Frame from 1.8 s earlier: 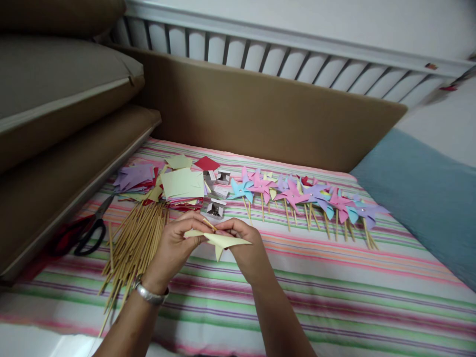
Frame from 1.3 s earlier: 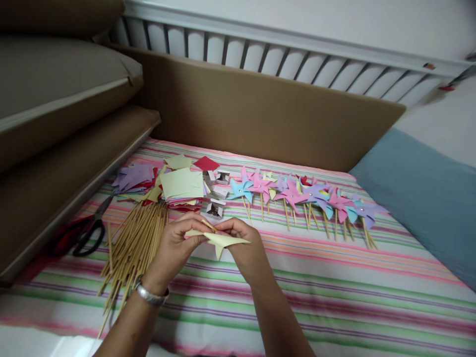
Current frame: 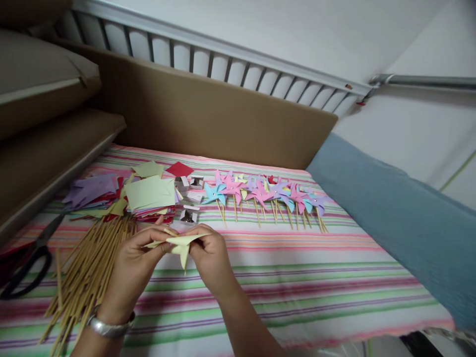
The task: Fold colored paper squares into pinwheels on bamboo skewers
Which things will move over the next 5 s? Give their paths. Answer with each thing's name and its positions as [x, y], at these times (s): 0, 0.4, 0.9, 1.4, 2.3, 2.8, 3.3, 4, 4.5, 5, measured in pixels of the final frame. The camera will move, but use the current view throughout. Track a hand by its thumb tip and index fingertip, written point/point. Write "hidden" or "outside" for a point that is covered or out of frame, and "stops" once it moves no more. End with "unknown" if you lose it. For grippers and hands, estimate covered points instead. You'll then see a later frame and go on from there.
yellow paper pinwheel: [182, 244] [182, 244] [180, 241] [160, 227] [162, 222] [152, 233] [149, 232] [148, 224] [143, 220] [156, 217]
bamboo skewer: [173, 233] [173, 233] [169, 232] [186, 245] [190, 245] [185, 250] [186, 249] [180, 246] [167, 243] [180, 238]
left hand: [174, 241]/[173, 242] [173, 240]/[172, 243] [172, 239]/[168, 243] [157, 230]/[154, 220] [133, 220]/[133, 212] [128, 226]/[125, 231] [137, 227]/[139, 228] [145, 228]/[146, 218] [145, 225]/[147, 222] [127, 229]/[134, 216]
right hand: [189, 240]/[177, 240] [188, 242]/[175, 241] [181, 241]/[175, 236] [194, 252]/[192, 252] [196, 253]/[197, 256] [193, 255]/[195, 258] [193, 253]/[195, 256] [185, 252]/[187, 251] [172, 250]/[174, 248] [185, 244]/[187, 243]

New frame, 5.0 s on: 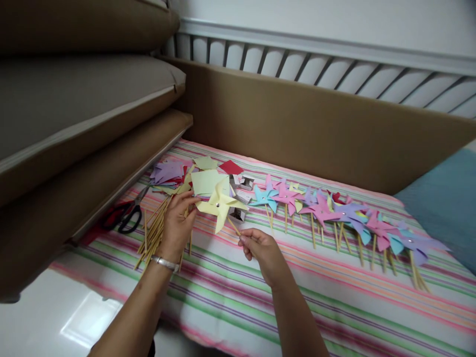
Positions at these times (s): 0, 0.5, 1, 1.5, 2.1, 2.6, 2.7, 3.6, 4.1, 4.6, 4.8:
yellow paper pinwheel: [219, 204] [225, 195] [214, 194] [211, 196] [207, 193] [211, 197] [212, 203] [213, 209] [221, 217] [218, 245] [217, 249]
bamboo skewer: [236, 229] [240, 228] [224, 231] [218, 233] [215, 233] [226, 231] [231, 228] [233, 229] [243, 228] [244, 245] [244, 247]
left hand: [196, 208]/[203, 199] [210, 216]/[215, 214] [214, 212]/[212, 206] [214, 211]/[210, 206] [210, 208]/[207, 206] [201, 205]/[196, 197] [203, 208]/[198, 197] [210, 216]/[208, 216] [202, 213]/[201, 200] [208, 246]/[209, 237] [207, 250]/[207, 241]
right hand: [240, 236]/[240, 235] [241, 232]/[241, 230] [222, 236]/[224, 233] [216, 239]/[218, 237] [212, 240]/[214, 238] [227, 235]/[226, 234] [235, 234]/[233, 233] [242, 235]/[238, 234] [256, 234]/[250, 233] [260, 243]/[253, 246] [259, 245]/[252, 248]

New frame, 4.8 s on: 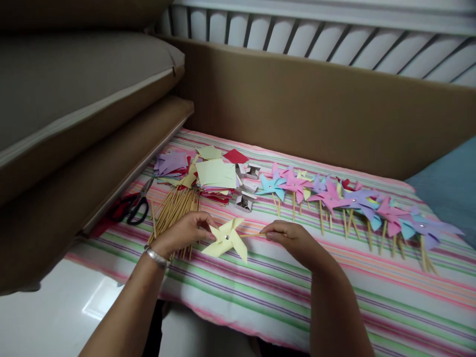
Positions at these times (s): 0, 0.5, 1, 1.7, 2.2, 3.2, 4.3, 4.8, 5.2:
yellow paper pinwheel: [227, 238] [225, 240] [228, 231] [236, 200] [233, 195] [320, 184] [318, 188] stops
bamboo skewer: [253, 235] [251, 237] [253, 231] [260, 215] [255, 211] [321, 207] [318, 218] stops
left hand: [217, 239]/[216, 230] [218, 241]/[216, 239] [219, 230]/[220, 220] [219, 207]/[222, 200] [234, 220]/[237, 213] [241, 263]/[244, 257] [227, 231]/[232, 225] [214, 180]/[212, 171] [215, 171]/[213, 168]
right hand: [268, 233]/[262, 236] [266, 234]/[260, 238] [267, 231]/[260, 232] [274, 221]/[267, 219] [266, 220]/[262, 216] [319, 216]/[313, 208] [257, 237]/[249, 232] stops

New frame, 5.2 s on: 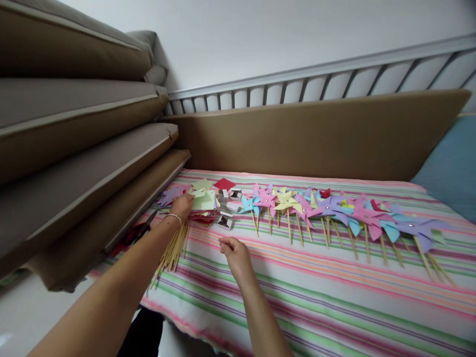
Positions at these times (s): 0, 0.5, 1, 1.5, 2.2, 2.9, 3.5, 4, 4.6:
pale green paper square: [203, 199] [199, 223] [199, 268] [197, 271] [200, 274] [200, 278] [201, 278] [200, 278] [196, 286]
left hand: [196, 198]/[197, 196] [191, 226]/[197, 228] [189, 266]/[196, 264] [190, 268]/[193, 264] [182, 262]/[194, 259] [175, 263]/[193, 271] [177, 261]/[197, 266] [190, 274]/[195, 272] [194, 281]/[195, 287]
right hand: [223, 244]/[218, 240] [226, 237]/[221, 236] [211, 259]/[210, 258] [211, 257]/[209, 259] [209, 260]/[210, 261] [209, 262]/[211, 265] [208, 263]/[211, 264] [208, 263]/[211, 264] [206, 269]/[205, 249]

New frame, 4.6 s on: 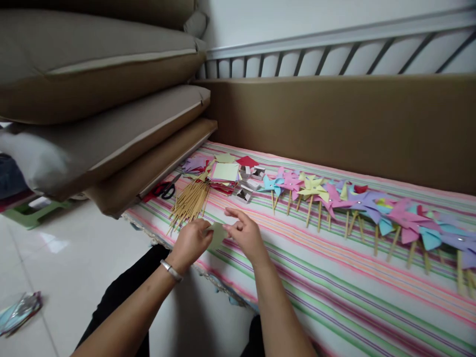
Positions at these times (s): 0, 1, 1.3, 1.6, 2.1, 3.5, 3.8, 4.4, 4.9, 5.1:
pale green paper square: [216, 235] [213, 212] [209, 211] [207, 212] [208, 210] [215, 226] [218, 231] [203, 220] [203, 219] [208, 220]
left hand: [214, 231]/[215, 236] [209, 213]/[210, 208] [206, 213]/[208, 204] [204, 212]/[205, 203] [208, 214]/[205, 206] [217, 228]/[215, 219] [221, 232]/[220, 225] [203, 221]/[202, 220] [202, 222]/[202, 220] [209, 226]/[208, 225]
right hand: [227, 224]/[227, 210] [223, 226]/[219, 227] [222, 228]/[213, 223] [220, 230]/[208, 226] [216, 228]/[212, 227] [223, 225]/[226, 212] [220, 230]/[223, 216] [224, 226]/[219, 214] [213, 232]/[209, 231] [215, 228]/[213, 228]

